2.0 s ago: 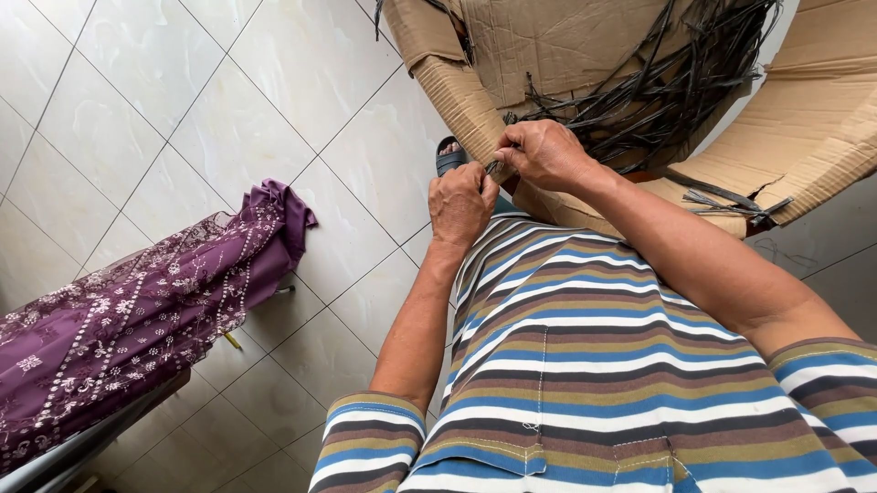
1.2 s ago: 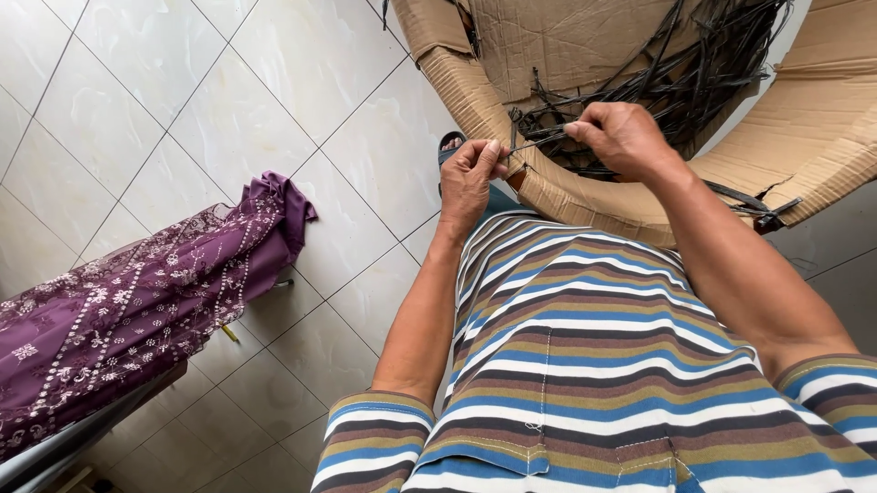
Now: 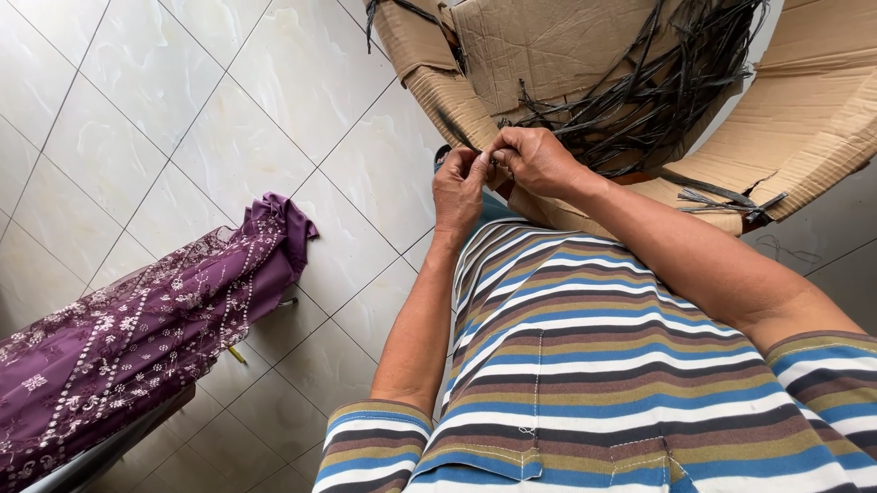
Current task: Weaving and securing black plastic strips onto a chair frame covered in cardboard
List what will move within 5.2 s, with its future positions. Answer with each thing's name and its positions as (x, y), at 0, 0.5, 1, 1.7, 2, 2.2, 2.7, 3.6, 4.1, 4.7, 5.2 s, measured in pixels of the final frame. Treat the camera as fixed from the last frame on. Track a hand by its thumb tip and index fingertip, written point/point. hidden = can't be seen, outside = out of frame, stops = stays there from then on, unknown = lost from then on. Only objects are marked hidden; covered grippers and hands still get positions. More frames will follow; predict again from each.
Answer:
left hand: (485, 153)/(486, 158) (476, 161)/(461, 141) (485, 169)/(467, 139) (479, 173)/(459, 144) (478, 174)/(463, 144) (476, 171)/(468, 141) (477, 162)/(479, 161) (487, 165)/(483, 166) (488, 168)/(483, 172) (482, 182)/(478, 186) (463, 130)/(424, 114)
right hand: (493, 154)/(489, 158) (485, 155)/(487, 155) (487, 152)/(484, 151) (484, 165)/(492, 164) (485, 164)/(495, 165) (487, 163)/(494, 163) (484, 158)/(482, 168) (480, 165)/(481, 173) (486, 160)/(487, 165) (493, 145)/(503, 153) (558, 164)/(560, 173)

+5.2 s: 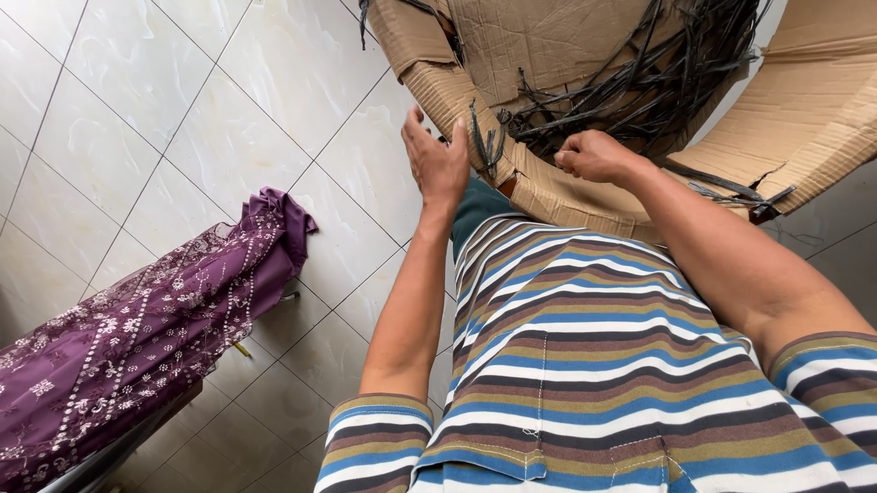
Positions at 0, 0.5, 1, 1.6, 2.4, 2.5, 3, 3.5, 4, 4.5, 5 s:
black plastic strip: hidden hidden hidden (573, 86) (787, 231) (786, 256) (632, 134) (621, 178) (593, 230) (615, 284) (652, 268)
left hand: (460, 126)/(420, 110) (441, 87)/(414, 94) (435, 89)/(404, 98) (440, 81)/(406, 90) (435, 112)/(407, 113) (453, 131)/(427, 112) (594, 158)/(584, 170) (614, 189)/(607, 216) (497, 297)/(511, 304) (490, 343)/(481, 327) (546, 369)/(527, 351)
right hand: (559, 156)/(560, 166) (599, 151)/(595, 159) (562, 120)/(558, 114) (578, 84)/(573, 82) (840, 217)/(820, 208) (831, 227)/(810, 221) (670, 135)/(656, 148) (648, 169)/(642, 179) (659, 170)/(671, 182) (742, 194)/(738, 189) (768, 144)/(764, 143)

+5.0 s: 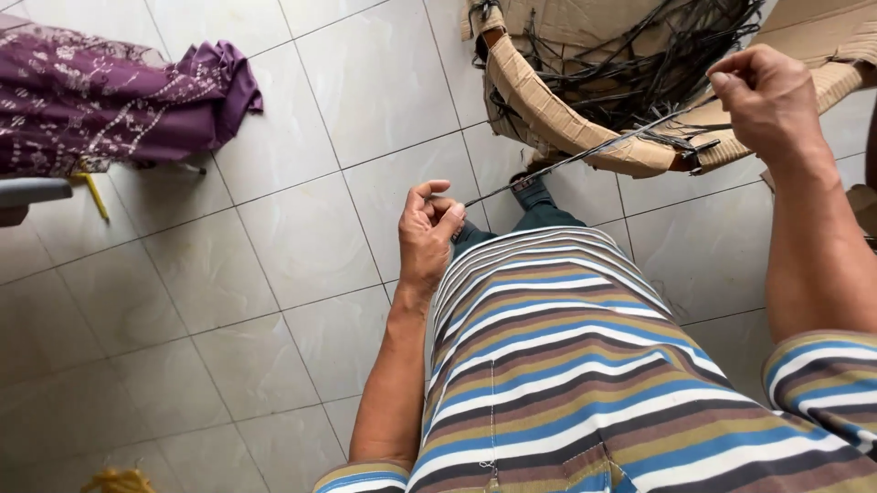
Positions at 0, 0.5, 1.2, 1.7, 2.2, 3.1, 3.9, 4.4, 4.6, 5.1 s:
black plastic strip: (589, 151) (641, 112) (589, 142) (539, 208) (872, 38) (562, 98) (571, 144) (595, 128) (618, 113) (639, 104)
left hand: (459, 211)/(447, 191) (446, 176)/(422, 157) (486, 205)/(481, 194) (412, 243)/(403, 237) (513, 206)/(513, 206) (509, 340)/(508, 335) (546, 204)/(541, 205) (546, 207)/(544, 219) (544, 220)/(545, 233) (563, 192)/(561, 187)
right hand: (714, 80)/(711, 80) (807, 21)/(804, 34) (619, 132)/(622, 81) (580, 195)/(567, 209) outside (568, 95)/(560, 103) (586, 145)/(569, 153) (601, 128)/(608, 135) (638, 100)/(643, 115) (665, 92)/(663, 105)

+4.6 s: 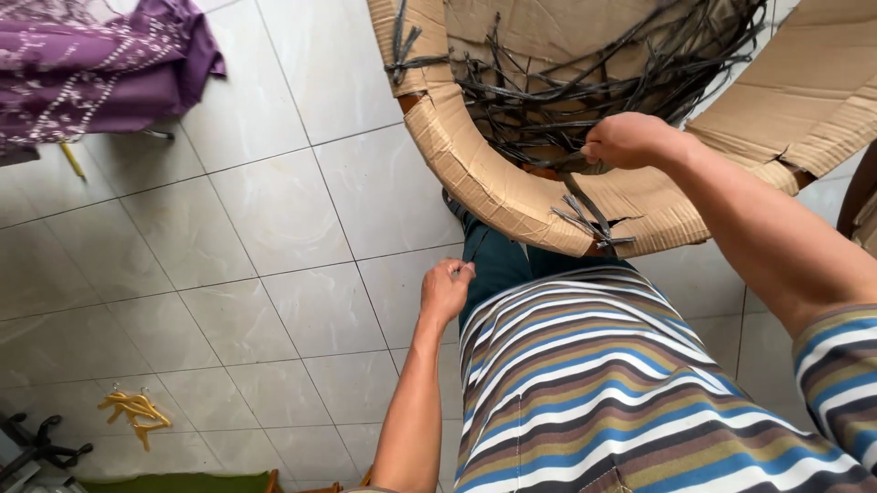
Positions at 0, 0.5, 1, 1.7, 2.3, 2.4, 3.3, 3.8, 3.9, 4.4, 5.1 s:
black plastic strip: (562, 160) (565, 180) (553, 203) (535, 217) (535, 226) (536, 228) (508, 229) (502, 222) (500, 217) (522, 237) (524, 249)
left hand: (472, 265)/(474, 275) (481, 258)/(481, 249) (509, 270)/(507, 280) (530, 230)/(529, 228) (535, 236)/(537, 233) (535, 237)/(537, 235) (513, 228)/(517, 230) (506, 217)/(509, 227) (503, 215)/(507, 219) (505, 235)/(505, 226) (524, 268)/(519, 274)
right hand: (585, 149)/(591, 160) (589, 176)/(590, 183) (571, 213)/(576, 214) (542, 238)/(551, 234) (544, 214)/(536, 213) (551, 203)/(540, 197) (529, 236)/(526, 231) (522, 248)/(529, 246) (521, 246)/(529, 246) (534, 240)/(540, 234) (527, 237)/(535, 233)

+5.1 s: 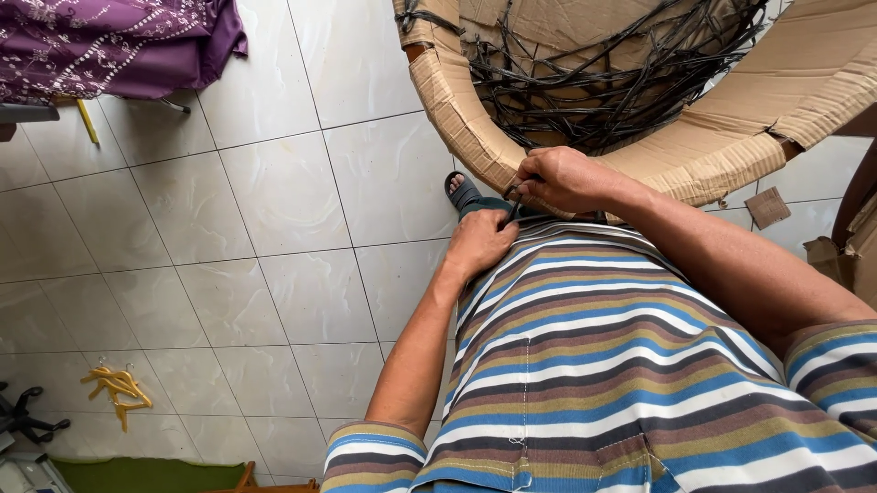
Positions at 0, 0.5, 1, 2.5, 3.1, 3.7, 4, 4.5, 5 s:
black plastic strip: (515, 205) (517, 189) (520, 184) (518, 181) (522, 171) (518, 168) (514, 179) (522, 183) (527, 180)
left hand: (514, 224)/(509, 233) (532, 195)/(523, 199) (510, 208)/(509, 220) (533, 180)/(534, 177) (523, 173)/(523, 171) (514, 170)/(505, 158) (501, 183)/(491, 174) (511, 208)/(507, 217) (514, 189)/(516, 205)
right hand: (518, 191)/(527, 189) (521, 185)/(527, 185) (521, 159)/(538, 157) (522, 165)/(520, 166) (531, 165)/(532, 167) (515, 179)/(516, 172) (522, 164)/(521, 162) (528, 159)/(525, 152) (531, 164)/(531, 157)

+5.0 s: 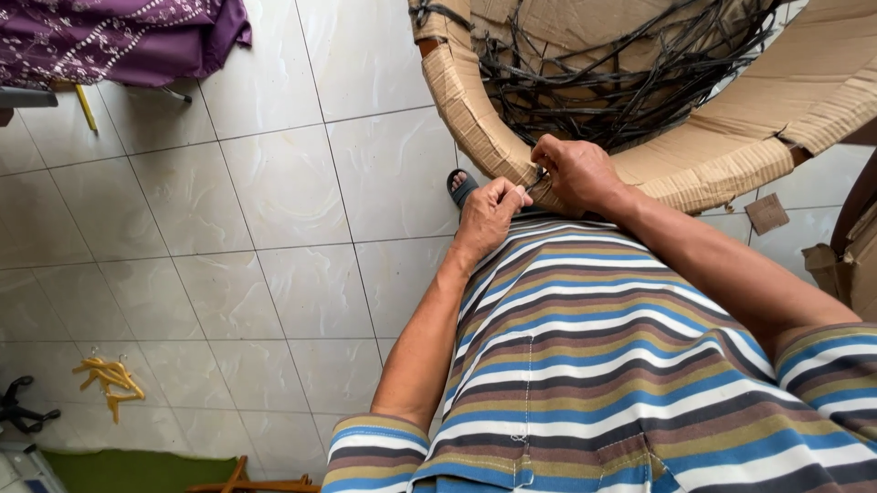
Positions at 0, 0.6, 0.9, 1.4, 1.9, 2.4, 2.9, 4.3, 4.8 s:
black plastic strip: (536, 178) (540, 169) (544, 162) (538, 159) (525, 160) (528, 159) (527, 160) (513, 162) (518, 167)
left hand: (524, 186)/(525, 203) (539, 175)/(543, 166) (542, 176)/(545, 169) (539, 169)/(537, 166) (527, 164)/(532, 171) (521, 164)/(507, 151) (522, 178)/(504, 151) (521, 182)/(507, 153) (522, 183)/(509, 157)
right hand: (540, 163)/(540, 156) (548, 171)/(541, 155) (546, 152)/(539, 146) (548, 175)/(544, 172) (534, 178)/(533, 167) (530, 169)/(532, 165) (530, 169)/(531, 166) stops

